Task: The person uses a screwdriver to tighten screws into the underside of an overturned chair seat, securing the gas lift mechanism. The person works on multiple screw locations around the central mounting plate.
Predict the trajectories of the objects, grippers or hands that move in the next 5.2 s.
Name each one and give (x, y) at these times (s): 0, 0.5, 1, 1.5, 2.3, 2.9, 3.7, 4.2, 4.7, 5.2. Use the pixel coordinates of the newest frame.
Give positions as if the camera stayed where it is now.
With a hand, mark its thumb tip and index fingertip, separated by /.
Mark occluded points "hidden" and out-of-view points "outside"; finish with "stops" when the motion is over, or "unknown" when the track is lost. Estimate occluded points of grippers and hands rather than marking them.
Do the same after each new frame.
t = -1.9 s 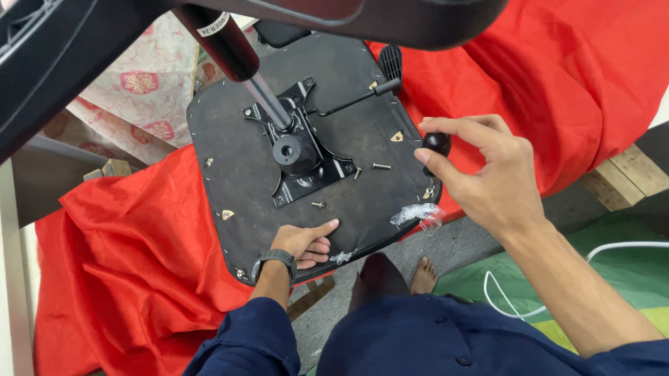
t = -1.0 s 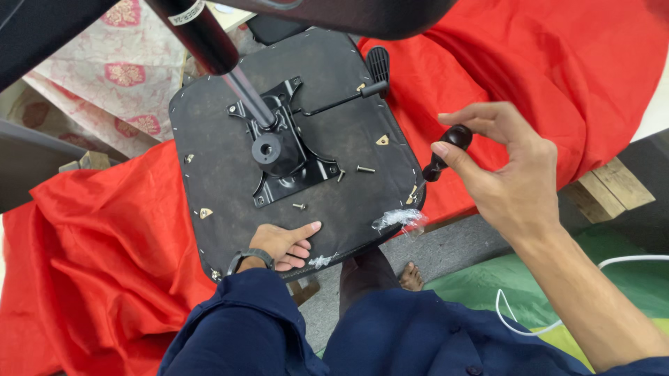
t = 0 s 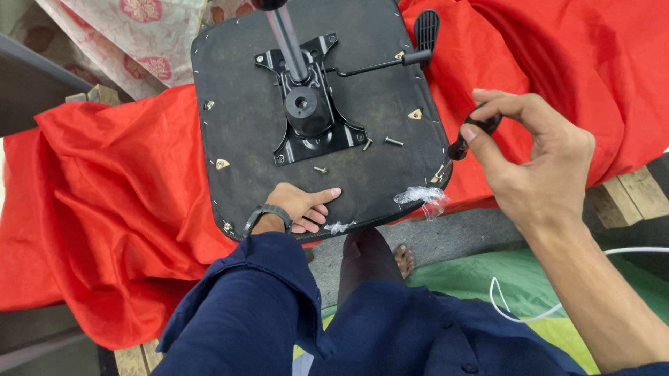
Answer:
black-handled screwdriver: (465, 140) (457, 136) (471, 134) (471, 133) (478, 134) (469, 134) (475, 136) (481, 141) (476, 140) (474, 145)
right hand: (469, 128)/(477, 111) (451, 135)/(459, 95) (456, 121)/(470, 95) (470, 128)/(468, 91) (470, 129)/(500, 94) (467, 128)/(469, 94) (470, 130)/(476, 102) (467, 135)/(484, 111) (481, 129)/(476, 102) (462, 137)/(467, 117)

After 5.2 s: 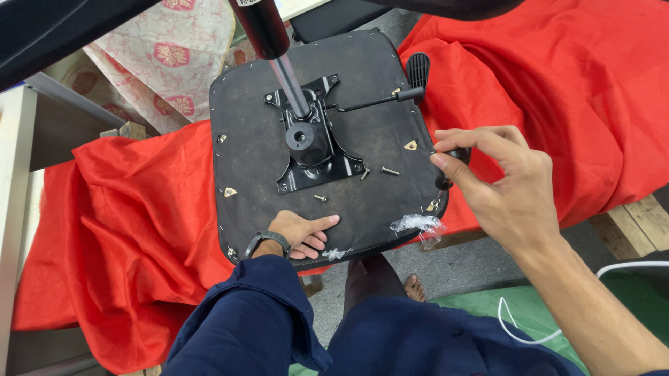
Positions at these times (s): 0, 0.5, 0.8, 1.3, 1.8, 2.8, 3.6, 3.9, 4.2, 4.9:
right hand: (437, 162)/(440, 145) (435, 169)/(446, 143) (436, 169)/(445, 144) (436, 169)/(444, 142) (435, 172)/(442, 145) (436, 173)/(438, 143) (435, 171)/(434, 139) (437, 166)/(436, 131) (433, 159)/(440, 134) (430, 163)/(435, 136)

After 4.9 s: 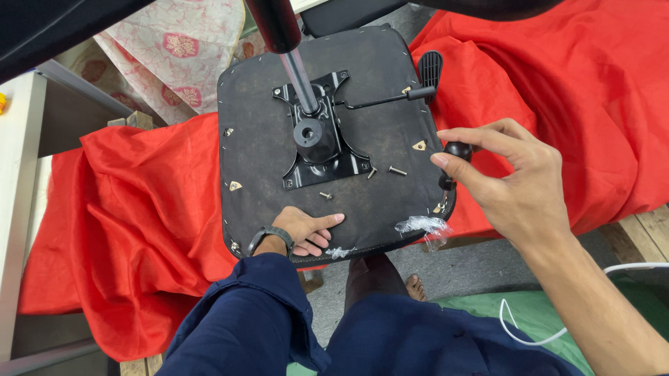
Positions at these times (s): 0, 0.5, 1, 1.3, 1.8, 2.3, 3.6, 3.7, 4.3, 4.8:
right hand: (438, 163)/(444, 136) (439, 162)/(445, 135) (448, 158)/(452, 132) (450, 160)/(443, 134) (459, 153)/(464, 130) (457, 156)/(465, 124) (438, 165)/(440, 129) (434, 168)/(439, 132) (460, 159)/(458, 125) (449, 159)/(457, 131)

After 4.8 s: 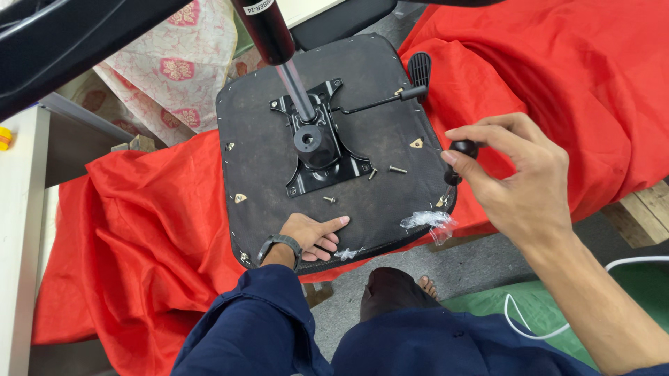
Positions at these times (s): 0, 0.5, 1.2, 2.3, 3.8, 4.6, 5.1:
black-handled screwdriver: (458, 163) (469, 162) (476, 150) (478, 153) (406, 169) (303, 174) (248, 166)
left hand: (348, 222)/(333, 241) (347, 222)/(332, 242) (347, 219)/(333, 239) (350, 220)/(334, 240) (346, 207)/(342, 228) (323, 187)/(313, 153) (271, 168)/(251, 146)
right hand: (449, 156)/(454, 130) (459, 153)/(467, 136) (489, 144)/(481, 115) (472, 147)/(484, 130) (408, 175)/(406, 137) (296, 183)/(294, 144) (329, 215)/(332, 196)

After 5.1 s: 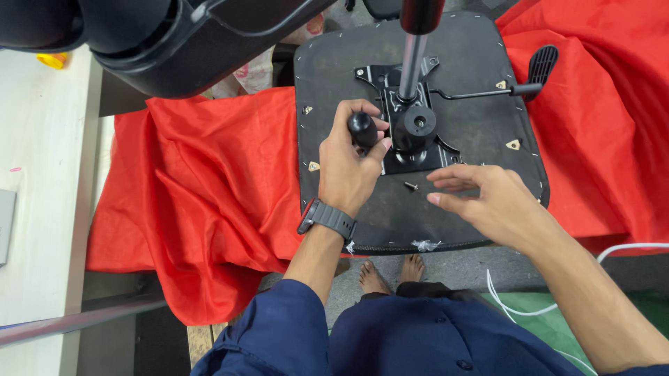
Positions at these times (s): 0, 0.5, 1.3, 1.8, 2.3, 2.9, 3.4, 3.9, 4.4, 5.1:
black-handled screwdriver: (364, 133) (334, 108) (277, 85) (269, 91) (284, 72) (299, 63) (284, 57) (285, 68) (291, 65) (286, 70)
left hand: (388, 139)/(375, 111) (345, 91)/(330, 83) (275, 59)/(259, 66) (257, 65)/(240, 71) (284, 50)/(264, 41) (312, 33)/(284, 47) (295, 18)/(284, 34) (280, 31)/(262, 47) (265, 9)/outside (264, 15)/(264, 29)
right hand: (436, 200)/(434, 180) (458, 207)/(458, 192) (461, 212)/(457, 191) (464, 212)/(461, 186) (464, 213)/(459, 188) (461, 215)/(457, 189) (462, 213)/(457, 190) stops

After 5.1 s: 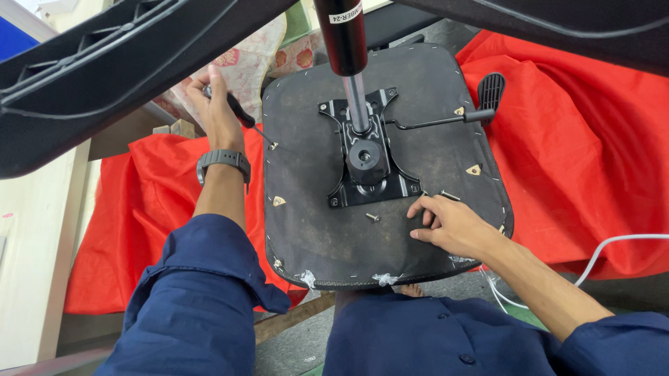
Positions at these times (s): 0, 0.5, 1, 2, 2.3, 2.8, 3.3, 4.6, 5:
black-handled screwdriver: (239, 113) (235, 120) (236, 117) (237, 119) (238, 111) (240, 116) (247, 113) (245, 98) (244, 98)
left hand: (211, 68)/(216, 79) (232, 81)/(221, 97) (210, 76)/(220, 89) (228, 80)/(236, 102) (207, 76)/(224, 83) (237, 88)/(230, 100) (249, 68)/(254, 88) (243, 53)/(248, 59) (245, 51)/(256, 71)

